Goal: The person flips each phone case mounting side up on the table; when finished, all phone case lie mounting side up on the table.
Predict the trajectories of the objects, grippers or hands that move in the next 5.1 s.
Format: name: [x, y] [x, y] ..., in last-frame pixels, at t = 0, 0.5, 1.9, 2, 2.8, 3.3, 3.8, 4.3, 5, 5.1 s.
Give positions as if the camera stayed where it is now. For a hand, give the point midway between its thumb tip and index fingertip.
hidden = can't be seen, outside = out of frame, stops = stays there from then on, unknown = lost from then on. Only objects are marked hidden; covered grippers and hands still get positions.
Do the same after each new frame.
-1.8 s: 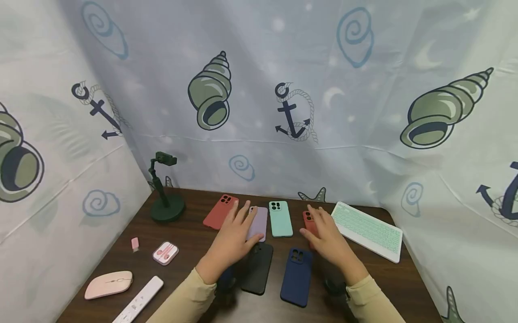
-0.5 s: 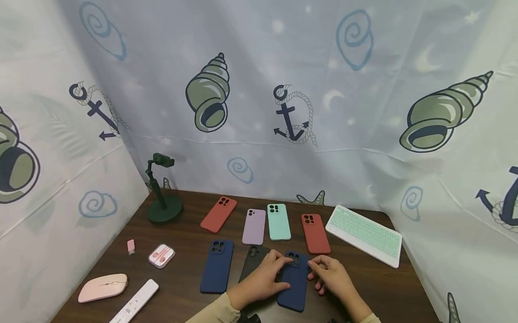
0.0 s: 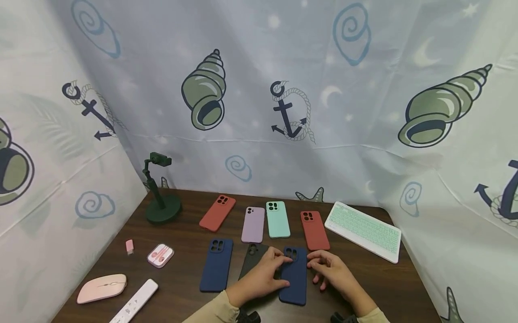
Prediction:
navy blue phone case: [294, 275] [295, 269] [296, 268] [296, 268] [295, 269] [296, 264] stops
black phone case: [252, 261] [252, 261] [252, 261] [252, 261] [252, 261] [252, 261] [251, 273] [252, 273] [253, 269] [252, 268]
left hand: [285, 271] [285, 270] [284, 260] [283, 260] [278, 265] [263, 253] [240, 254] [243, 259] [246, 255] [246, 255]
right hand: [302, 259] [300, 258] [290, 263] [292, 263] [296, 259] [272, 252] [255, 255] [256, 257] [256, 251] [256, 249]

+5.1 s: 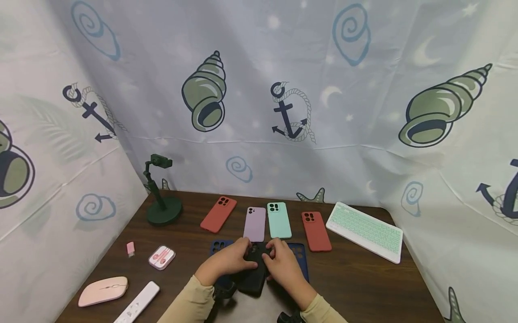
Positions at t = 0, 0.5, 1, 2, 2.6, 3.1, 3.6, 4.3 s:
navy blue phone case: [217, 249] [217, 249] [217, 249] [217, 249] [217, 249] [217, 249] [217, 249] [224, 264]
left hand: [248, 257] [253, 256] [256, 255] [245, 251] [246, 255] [246, 250] [209, 241] [214, 247]
right hand: [258, 250] [260, 246] [259, 243] [260, 258] [263, 258] [255, 255] [234, 250] [230, 248]

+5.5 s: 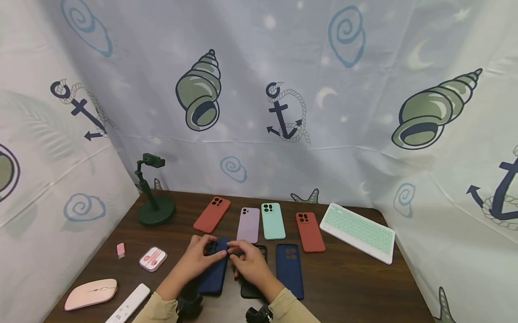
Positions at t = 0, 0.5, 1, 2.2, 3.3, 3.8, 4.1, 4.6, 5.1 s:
left hand: [215, 246] [215, 246] [211, 243] [203, 246] [208, 211] [209, 215] [209, 217] [211, 217] [214, 218]
right hand: [222, 250] [223, 252] [220, 257] [221, 255] [224, 214] stops

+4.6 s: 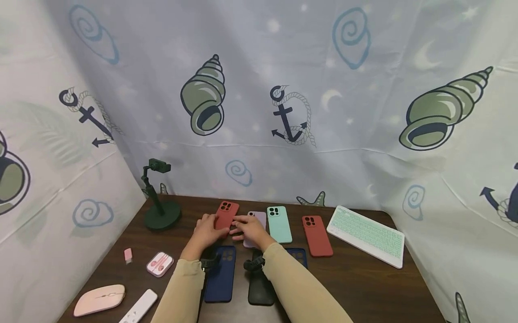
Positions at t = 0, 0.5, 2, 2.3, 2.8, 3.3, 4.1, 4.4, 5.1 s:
left hand: [216, 221] [219, 222] [209, 215] [207, 217] [207, 221] [207, 218] [243, 226] [245, 231] [245, 231]
right hand: [229, 219] [229, 220] [226, 222] [226, 223] [227, 221] [231, 214] [259, 228] stops

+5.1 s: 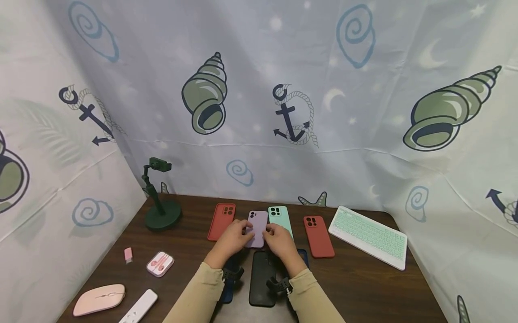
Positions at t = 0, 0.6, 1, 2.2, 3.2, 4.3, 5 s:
left hand: [246, 231] [251, 226] [252, 220] [239, 223] [253, 220] [273, 227] [274, 230]
right hand: [257, 229] [256, 223] [253, 222] [251, 234] [255, 232] [283, 227] [282, 227]

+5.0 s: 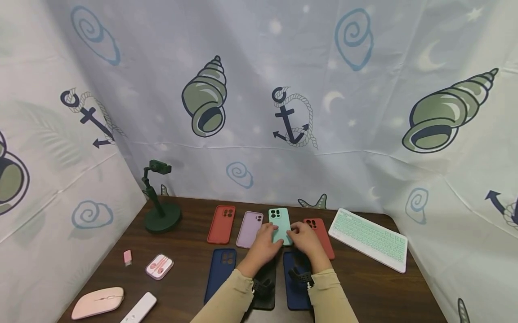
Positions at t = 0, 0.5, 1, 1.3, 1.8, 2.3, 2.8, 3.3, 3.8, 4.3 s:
left hand: [273, 232] [274, 231] [277, 231] [275, 229] [272, 225] [272, 225] [265, 223] [257, 232] [257, 234] [286, 225]
right hand: [282, 229] [284, 227] [282, 225] [279, 223] [278, 230] [276, 232] [278, 232] [278, 231] [276, 230] [296, 225]

